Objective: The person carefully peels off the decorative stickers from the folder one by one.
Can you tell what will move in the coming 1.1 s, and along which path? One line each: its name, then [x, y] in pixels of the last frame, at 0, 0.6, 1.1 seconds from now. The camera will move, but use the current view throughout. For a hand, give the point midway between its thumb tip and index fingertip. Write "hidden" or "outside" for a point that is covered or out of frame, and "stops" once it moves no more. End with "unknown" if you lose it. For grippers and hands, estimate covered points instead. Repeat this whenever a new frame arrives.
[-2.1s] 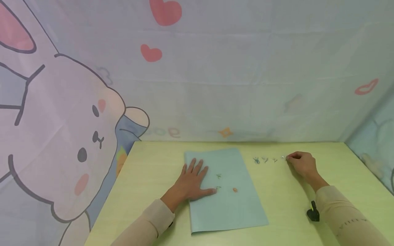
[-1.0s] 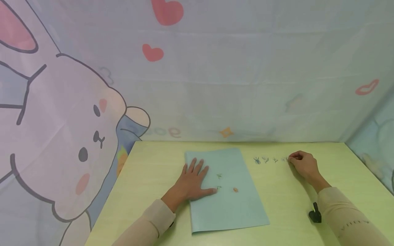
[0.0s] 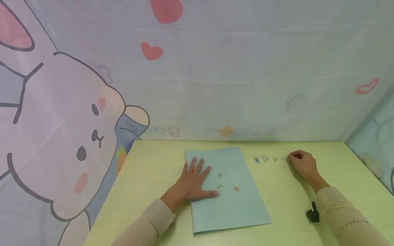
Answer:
right hand: [281, 153] [278, 152] [259, 147]

